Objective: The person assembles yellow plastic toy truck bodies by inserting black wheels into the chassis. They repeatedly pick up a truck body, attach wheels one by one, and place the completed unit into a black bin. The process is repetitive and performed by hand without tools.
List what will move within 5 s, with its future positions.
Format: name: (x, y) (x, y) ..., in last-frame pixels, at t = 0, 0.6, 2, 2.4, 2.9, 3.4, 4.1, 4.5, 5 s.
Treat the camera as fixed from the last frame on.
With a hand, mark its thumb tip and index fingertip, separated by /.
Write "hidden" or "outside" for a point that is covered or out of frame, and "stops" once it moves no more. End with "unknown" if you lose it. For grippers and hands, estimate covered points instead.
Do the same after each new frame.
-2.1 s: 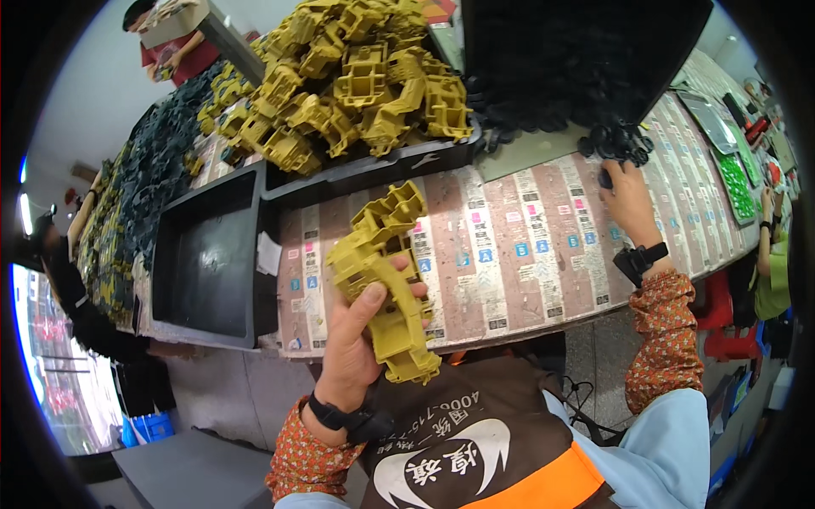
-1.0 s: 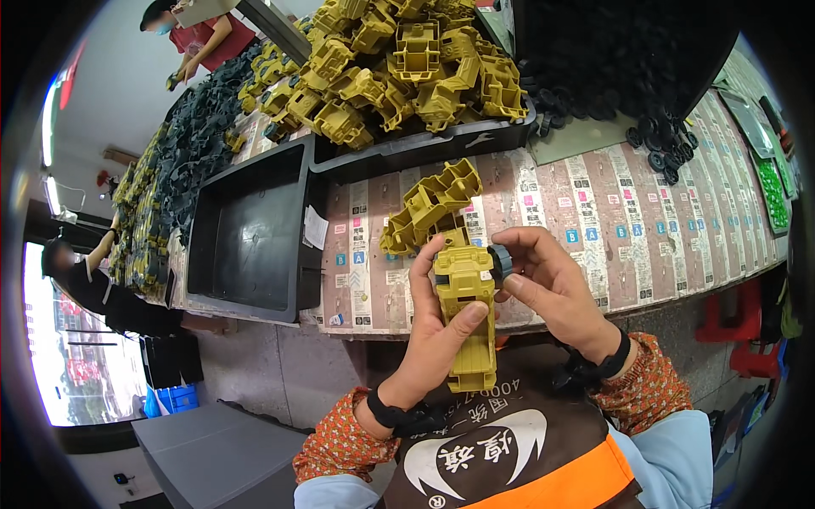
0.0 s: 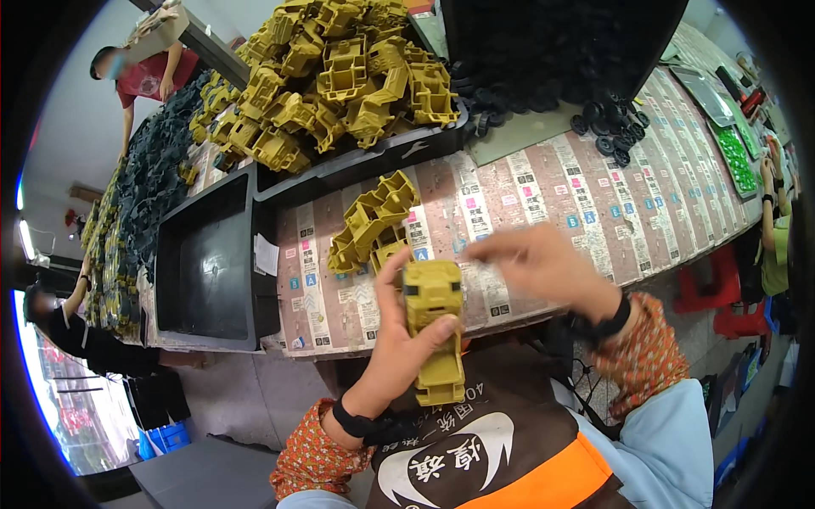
yellow toy truck body: (436, 328) (370, 289) (330, 280) (335, 286) (181, 229) (217, 147) hidden hidden hidden
yellow toy truck body: (372, 219) (372, 219) (372, 219) (372, 219) (372, 219) (372, 219) (372, 219) (370, 192) (301, 295)
black toy wheel: hidden (361, 226) (310, 212) (316, 219) hidden hidden hidden hidden hidden
left hand: (455, 320)/(409, 252) (354, 263)/(375, 250) (318, 257)/(326, 239) (345, 273)/(303, 232) (163, 216)/(175, 204) (201, 140)/(202, 145) (359, 245)/(352, 199) (349, 223)/(352, 166) (321, 320)/(296, 265)
right hand: (496, 264)/(470, 249) (592, 155)/(592, 132) (409, 354)/(384, 277) (421, 354)/(381, 275) (539, 268)/(524, 250) (539, 281)/(525, 259) (529, 284)/(518, 259) (574, 241)/(562, 218) (609, 95)/(619, 72)

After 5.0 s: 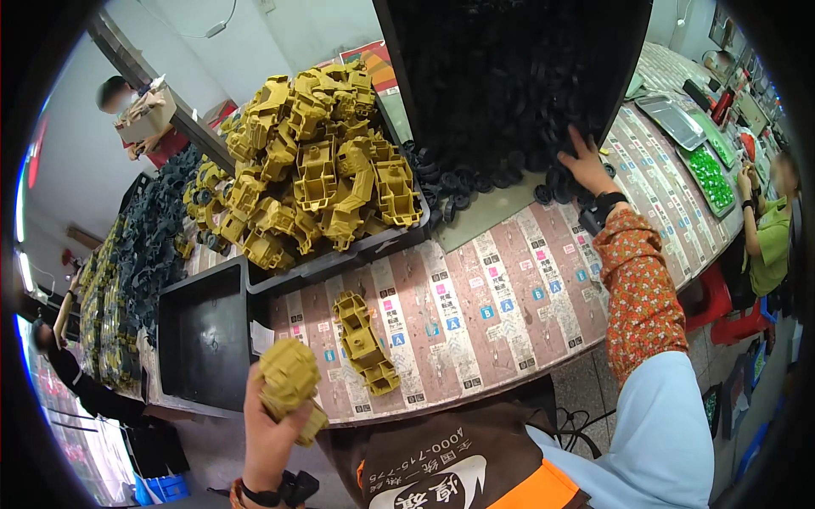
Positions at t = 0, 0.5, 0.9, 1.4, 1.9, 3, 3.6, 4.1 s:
yellow toy truck body: (292, 386) (400, 381) (392, 371) (400, 372) (395, 375) (425, 395) (375, 381) (333, 374)
bunch of black toy wheels: (563, 172) (507, 222) (494, 264) stops
black toy wheel: hidden hidden hidden (508, 249) (437, 341) (444, 354) (369, 333) (311, 323)
black toy wheel: hidden hidden (421, 295) (421, 295) (421, 295) (421, 295) (422, 294) (394, 377)
left hand: (310, 406)/(285, 362) (412, 407)/(392, 354) (397, 376)/(394, 346) (369, 359)/(399, 338) (383, 362)/(390, 342) (433, 388)/(400, 347) (373, 369)/(375, 355) (325, 360)/(331, 344)
right hand: (560, 151)/(569, 124) (499, 238)/(503, 197) (536, 240)/(529, 225) (522, 256)/(518, 242) (450, 350)/(443, 336) (459, 380)/(441, 358) (441, 297)/(428, 283) (408, 388)/(389, 360)

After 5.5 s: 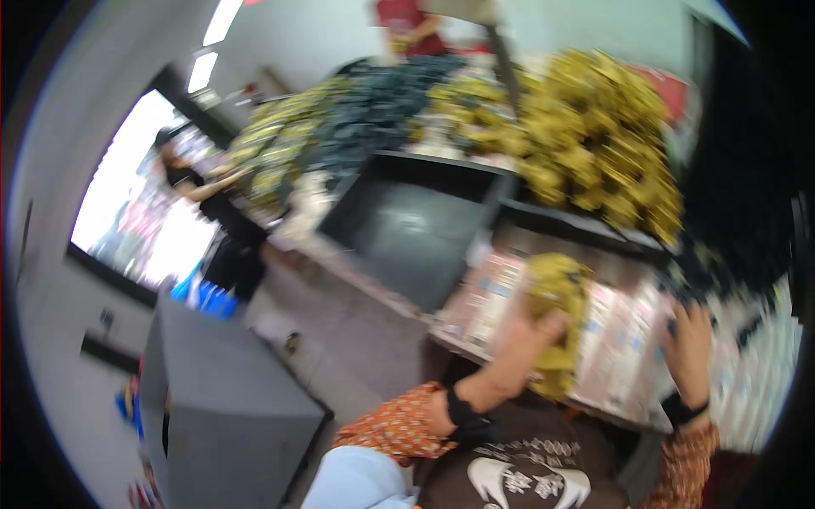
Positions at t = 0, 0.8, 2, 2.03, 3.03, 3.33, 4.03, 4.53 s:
yellow toy truck body: (556, 318) (571, 387) (549, 359) (550, 360) (575, 374) (570, 344) (554, 328) (548, 324)
black toy wheel: hidden hidden (541, 320) (541, 322) (571, 344) (568, 301) hidden hidden
black toy wheel: hidden (617, 344) (590, 337) (588, 336) (592, 315) (593, 308) (575, 291) (562, 285)
black toy wheel: (678, 338) (678, 338) (678, 338) (678, 338) (678, 338) (678, 337) (673, 345) (581, 360)
left hand: (561, 315)/(557, 290) (560, 328)/(596, 352) (556, 346)/(555, 324) (556, 349)/(555, 325) (580, 375)/(580, 329) (576, 339)/(580, 317) (560, 319)/(571, 300) (561, 322)/(559, 295)
right hand: (674, 330)/(679, 310) (609, 351)/(613, 327) (589, 353)/(597, 318) (588, 354)/(595, 319) (598, 394)/(614, 339) (679, 346)/(679, 326) (672, 355)/(673, 342) (578, 376)/(579, 351)

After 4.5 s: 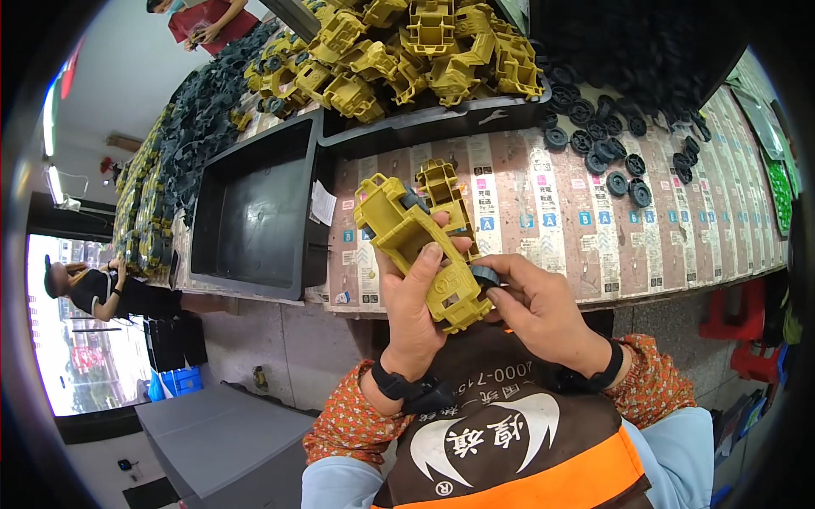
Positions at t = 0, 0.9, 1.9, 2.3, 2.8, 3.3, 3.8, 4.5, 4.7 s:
yellow toy truck body: (422, 255) (348, 183) hidden hidden hidden hidden hidden hidden hidden
yellow toy truck body: (446, 206) (446, 206) (446, 206) (451, 215) (424, 247) (451, 274) (471, 287) (481, 298) (488, 299)
black toy wheel: (555, 139) (555, 139) (555, 139) (555, 139) (555, 135) (500, 225) (499, 239) (502, 249) (495, 257)
left hand: (433, 246)/(420, 214) (322, 156)/(354, 144) (448, 204)/(410, 156) (455, 212)/(421, 171) (389, 234)/(430, 207) (435, 244)/(460, 232) (471, 270)/(463, 235) (485, 286)/(464, 242) (489, 288)/(467, 246)
right hand: (493, 293)/(480, 264) (537, 268)/(512, 234) (650, 216)/(638, 196) (642, 205)/(634, 187) (556, 144)/(565, 128) (509, 245)/(493, 206) (507, 262)/(494, 218) (518, 287)/(502, 232) (524, 303)/(501, 235)

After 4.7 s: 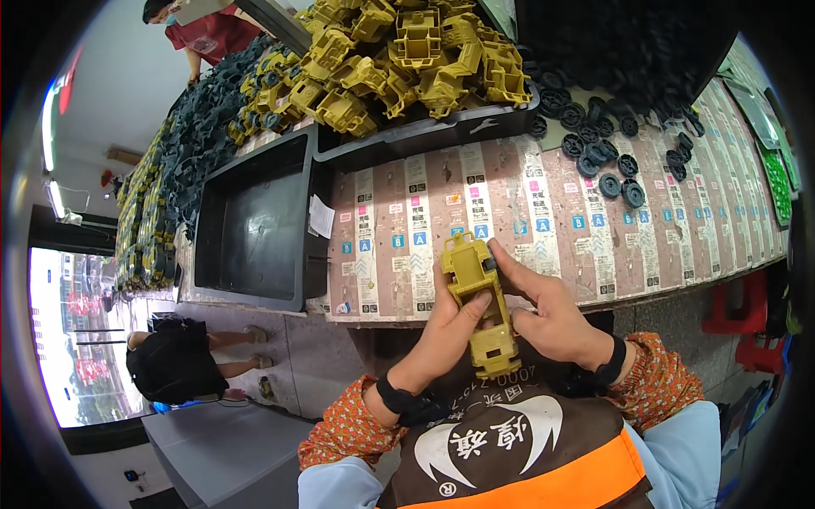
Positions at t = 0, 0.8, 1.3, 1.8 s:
yellow toy truck body: (481, 305) (439, 254) stops
black toy wheel: (489, 263) (440, 202) (432, 198) (436, 204)
black toy wheel: (609, 186) (604, 185) (504, 280) (501, 281)
left hand: (484, 295)/(462, 254) (442, 250)/(450, 228) (452, 245)/(449, 227) (467, 254)/(444, 228)
right hand: (518, 308)/(494, 242) (608, 197)/(607, 177) (517, 292)/(498, 259) (513, 293)/(498, 262)

